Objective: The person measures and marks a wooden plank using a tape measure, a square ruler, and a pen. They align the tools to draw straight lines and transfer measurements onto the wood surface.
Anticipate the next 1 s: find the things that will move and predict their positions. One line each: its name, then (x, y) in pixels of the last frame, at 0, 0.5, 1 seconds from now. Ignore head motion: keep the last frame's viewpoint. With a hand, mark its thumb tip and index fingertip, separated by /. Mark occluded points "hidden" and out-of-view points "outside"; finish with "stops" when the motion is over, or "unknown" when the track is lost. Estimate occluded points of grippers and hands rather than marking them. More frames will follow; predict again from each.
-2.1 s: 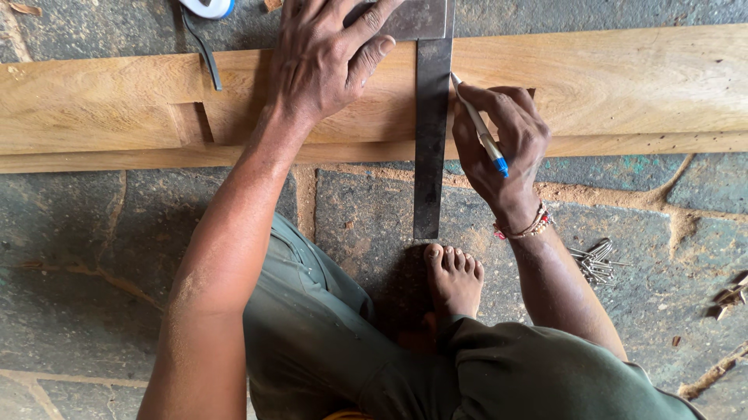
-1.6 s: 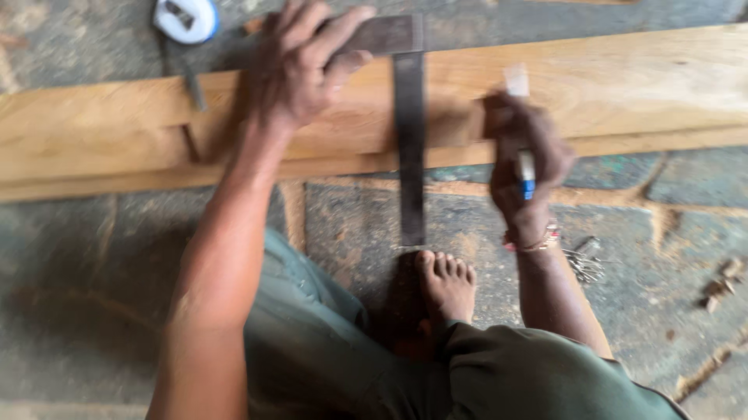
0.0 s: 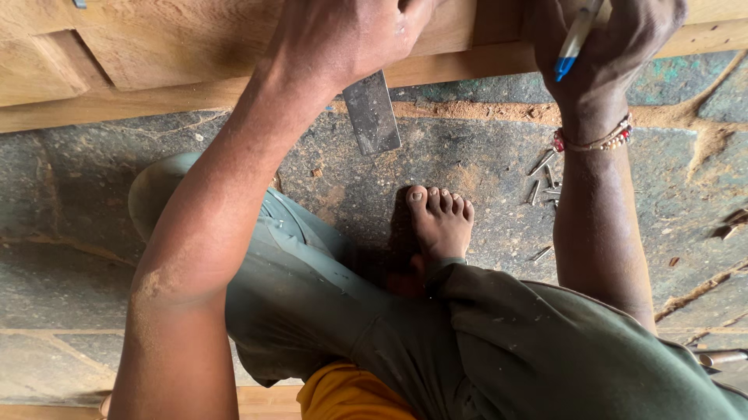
metal try square: hidden (250, 71) (266, 69)

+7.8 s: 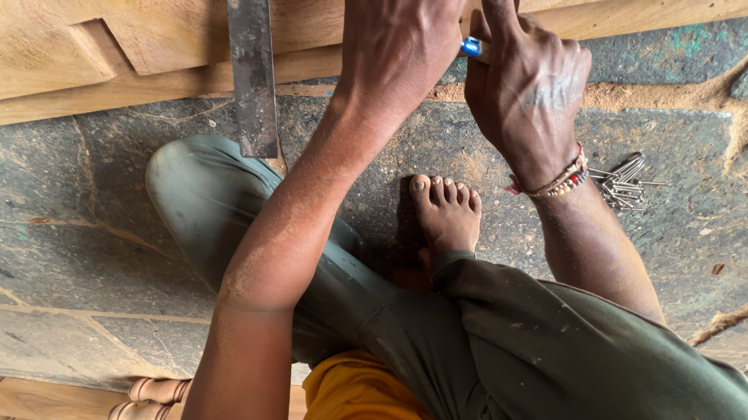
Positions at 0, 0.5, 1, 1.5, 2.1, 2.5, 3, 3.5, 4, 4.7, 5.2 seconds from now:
white pen with blue cap: (477, 49) (675, 35) (693, 13) outside outside outside outside outside outside outside (584, 74)
left hand: outside outside (519, 4)/outside outside (537, 2)/outside (531, 14)/outside outside (499, 5)/outside (521, 10)/outside (506, 9)/outside outside
right hand: (495, 30)/outside outside outside outside outside outside outside outside outside outside (547, 98)/(578, 103)

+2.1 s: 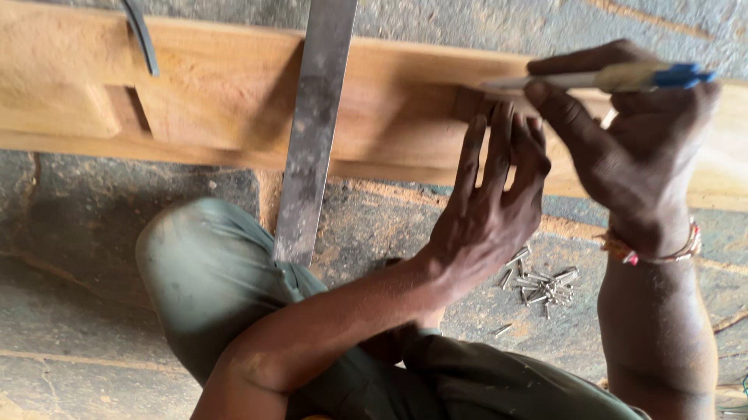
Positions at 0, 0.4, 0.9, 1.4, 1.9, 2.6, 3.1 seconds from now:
white pen with blue cap: (602, 79) (573, 80) (704, 74) (723, 78) (572, 79) (700, 89) (545, 212)
left hand: (530, 173)/(525, 127) (525, 179)/(507, 144) (505, 165)/(514, 130) (505, 170)/(517, 128) (520, 178)/(510, 134) (510, 176)/(518, 131) (523, 172)/(516, 122)
right hand: (549, 96)/(560, 85) (515, 84)/(523, 78) (623, 93)/(639, 90) (642, 87)/(649, 84) (518, 92)/(519, 82) (620, 94)/(629, 89) (517, 224)/(536, 229)

